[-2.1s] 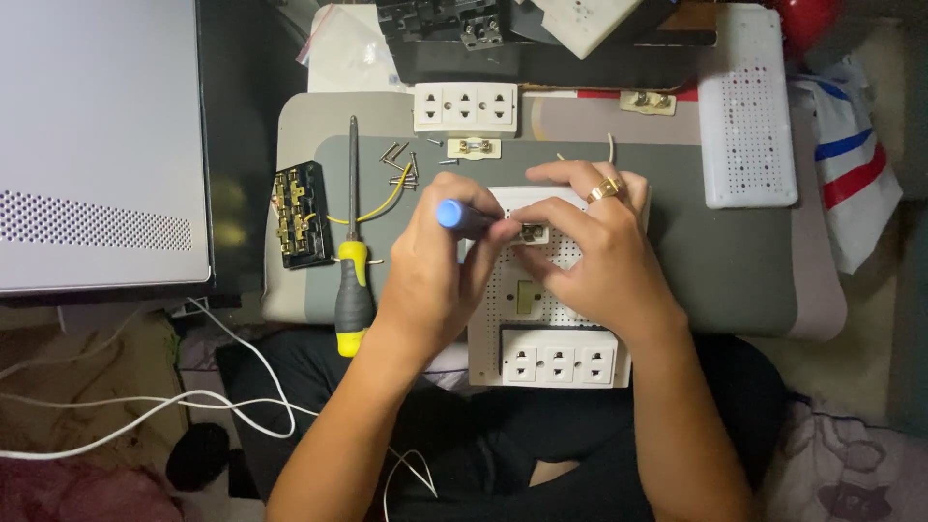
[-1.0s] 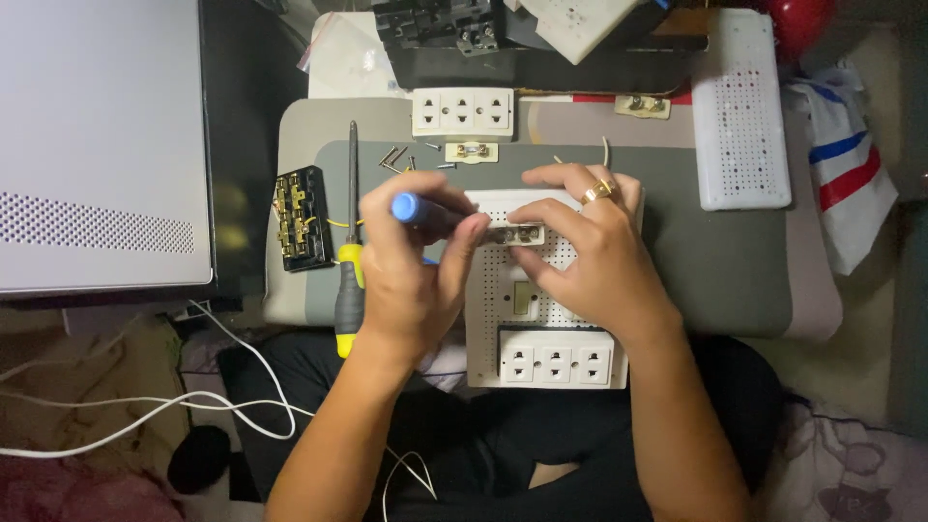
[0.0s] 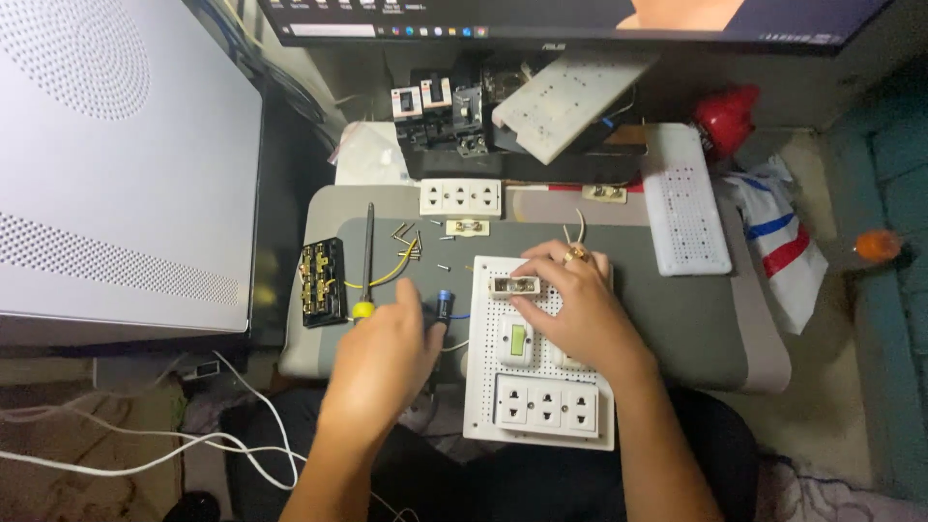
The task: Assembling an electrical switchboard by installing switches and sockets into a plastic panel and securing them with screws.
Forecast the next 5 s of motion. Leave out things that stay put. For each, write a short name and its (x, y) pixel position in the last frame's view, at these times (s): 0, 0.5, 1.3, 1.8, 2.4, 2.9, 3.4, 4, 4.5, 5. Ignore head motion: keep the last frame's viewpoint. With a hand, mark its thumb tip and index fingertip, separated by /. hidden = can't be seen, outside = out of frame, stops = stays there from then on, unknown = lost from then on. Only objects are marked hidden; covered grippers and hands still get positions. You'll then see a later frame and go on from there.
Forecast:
small blue-capped screwdriver: (439, 331) (455, 349) stops
large yellow and grey screwdriver: (364, 302) (365, 307) (365, 321) (533, 282) (528, 257) (564, 242) (629, 252) hidden hidden hidden
left hand: (426, 334)/(405, 309) (375, 350)/(346, 318) (352, 343)/(236, 325) (489, 290)/(437, 244) (493, 242)/(450, 205) (553, 242)/(557, 192) (593, 241)/(617, 203) (612, 262)/(605, 249) (583, 226)/(577, 241) (582, 262)/(577, 248)
right hand: (518, 303)/(515, 283) (511, 299)/(512, 280) (511, 301)/(512, 283) (510, 299)/(511, 288) (509, 298)/(512, 288) (508, 299)/(519, 288) (512, 300)/(520, 278) (523, 295)/(528, 260) (538, 297)/(543, 283) (521, 294)/(537, 284)

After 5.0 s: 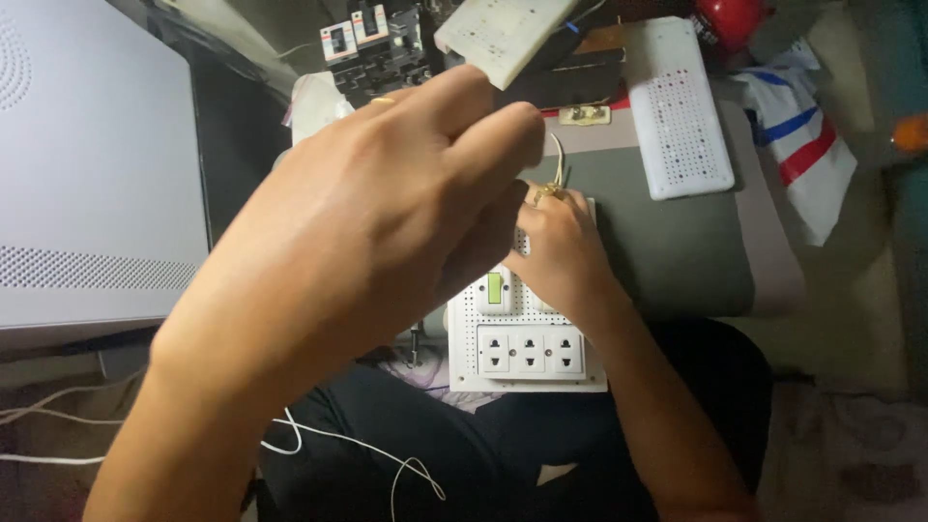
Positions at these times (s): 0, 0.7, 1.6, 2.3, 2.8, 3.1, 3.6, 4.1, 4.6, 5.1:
left hand: (499, 199)/(476, 184) (520, 204)/(512, 183) (571, 192)/(524, 112) (515, 158)/(508, 163) (502, 177)/(512, 173) (499, 181)/(510, 177) (557, 178)/(520, 155) (546, 178)/(502, 158) (514, 175)/(503, 160) (539, 213)/(543, 173)
right hand: (497, 240)/(514, 227) (504, 215)/(508, 196) (506, 232)/(523, 181) (491, 244)/(513, 219) (517, 221)/(519, 221) (511, 219)/(512, 203) (508, 215)/(510, 199) (508, 219)/(506, 204) (504, 231)/(507, 215) (520, 216)/(515, 203)

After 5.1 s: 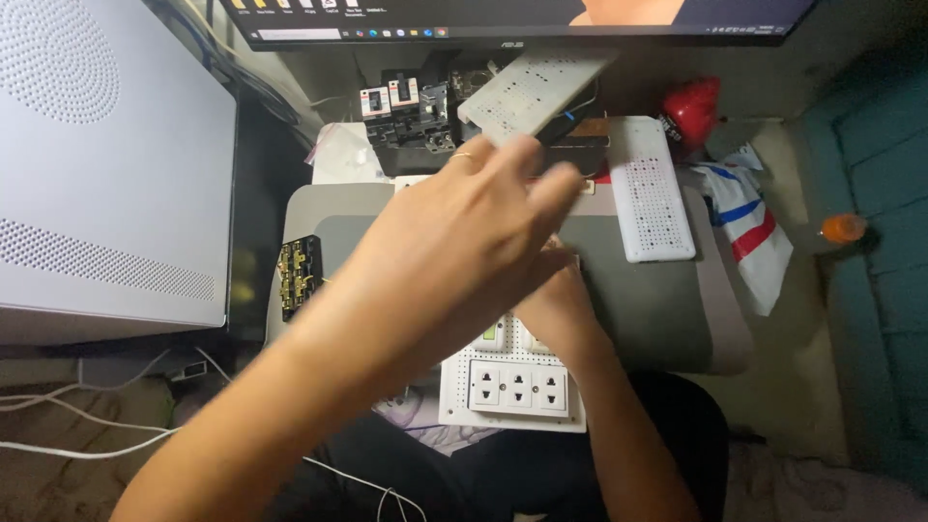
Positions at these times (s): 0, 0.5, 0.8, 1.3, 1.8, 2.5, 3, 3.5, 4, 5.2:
left hand: (549, 250)/(554, 219) (529, 236)/(544, 217) (569, 240)/(540, 212) (545, 227)/(549, 214) (554, 256)/(566, 228) (565, 223)/(550, 202) (536, 234)/(546, 219) (506, 234)/(529, 226) (505, 220)/(531, 214) (330, 148)/(324, 126)
right hand: (515, 261)/(510, 250) (518, 265)/(514, 268) (515, 265)/(513, 264) (513, 267)/(516, 257) (509, 265)/(516, 246) (502, 264)/(517, 232) (513, 266)/(511, 245) (509, 265)/(499, 249) (487, 272)/(503, 242) (484, 286)/(489, 272)

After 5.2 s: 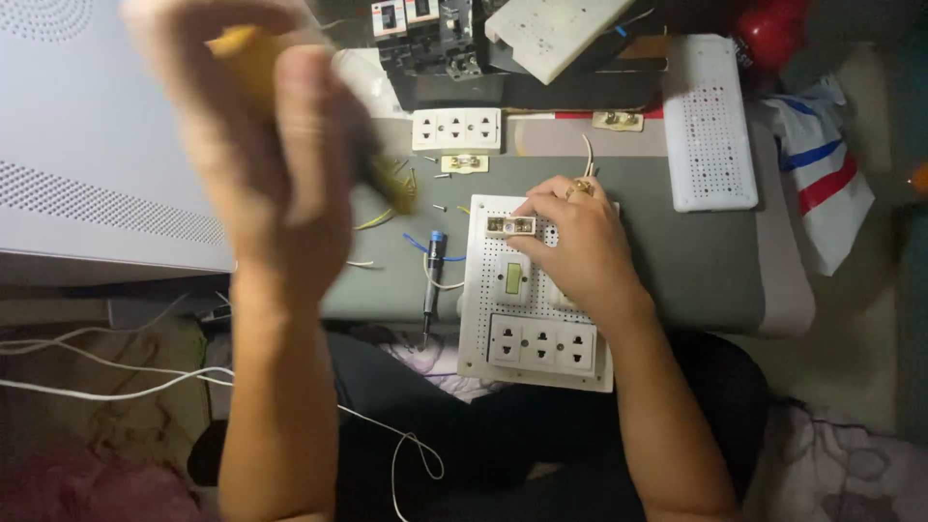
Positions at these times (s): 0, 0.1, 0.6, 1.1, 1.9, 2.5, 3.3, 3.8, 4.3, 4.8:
large yellow and grey screwdriver: (355, 145) (339, 234) (355, 233) stops
cream fuse cover: (464, 164) (464, 164) (464, 164) (471, 167) (511, 203) (513, 225) (516, 222) (517, 224) (511, 228) (509, 227)
left hand: (325, 58)/(318, 29) (309, 89)/(307, 91) (385, 184)/(370, 166) (441, 172)/(452, 164) (500, 211)/(501, 203) (503, 235)/(497, 235) (493, 231)/(498, 231) (491, 237)/(495, 232) (488, 240)/(493, 223) (498, 243)/(498, 223)
right hand: (513, 238)/(519, 223) (510, 240)/(520, 222) (516, 243)/(515, 222) (513, 242)/(515, 222) (518, 241)/(531, 218) (525, 238)/(517, 211) (527, 234)/(529, 219) (526, 241)/(531, 222) (600, 221)/(605, 183) (591, 234)/(600, 191)

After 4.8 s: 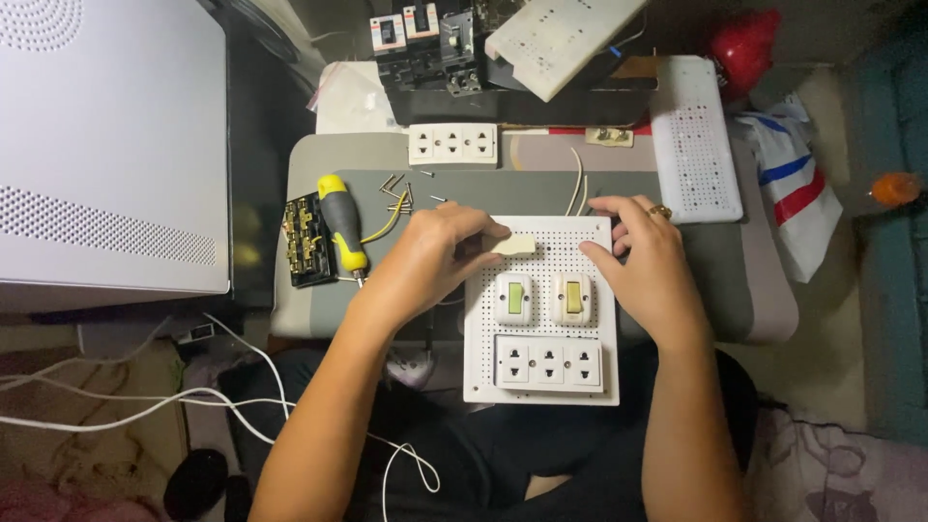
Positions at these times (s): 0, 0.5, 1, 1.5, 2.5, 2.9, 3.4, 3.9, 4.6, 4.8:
stained off-white perforated panel: (561, 39) (561, 39) (561, 39) (561, 39) (561, 39) (561, 39) (561, 39) (594, 23) (711, 133) (714, 138)
left hand: (501, 260)/(501, 240) (489, 276)/(505, 244) (523, 361)/(524, 364) (367, 231)/(359, 222) (344, 216)/(351, 208) (356, 218)/(363, 211) (425, 206)/(433, 191) (571, 82)/(540, 21) (699, 224)/(675, 150) (724, 245)/(696, 160)
right hand: (589, 249)/(597, 207) (592, 229)/(593, 201) (591, 224)/(587, 207) (610, 215)/(607, 198) (656, 196)/(646, 192) (654, 196)/(646, 192) (648, 196)/(642, 192) (652, 196)/(645, 196) (726, 171)/(730, 149) (732, 163)/(742, 136)

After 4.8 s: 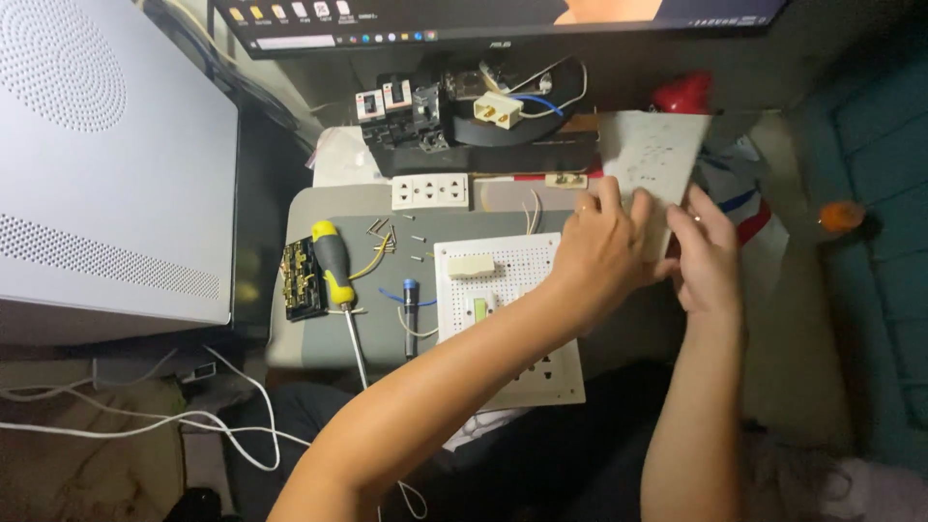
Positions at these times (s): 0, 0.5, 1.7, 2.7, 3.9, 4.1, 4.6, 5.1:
stained off-white perforated panel: (652, 177) (636, 185) stops
cream fuse holder with wires: (497, 110) hidden (444, 264) (441, 235) (455, 255) (461, 259) stops
left hand: (669, 267)/(635, 195) (517, 98)/(516, 88) (428, 235)/(464, 219) (445, 250)/(452, 219) (456, 269)/(459, 246) (466, 275)/(466, 254) stops
right hand: (668, 197)/(677, 174) (681, 198)/(677, 174) (548, 256)/(533, 206) (549, 249)/(549, 240) (550, 262)/(549, 248) (544, 274)/(546, 239) (543, 278)/(548, 229) (550, 274)/(552, 207)

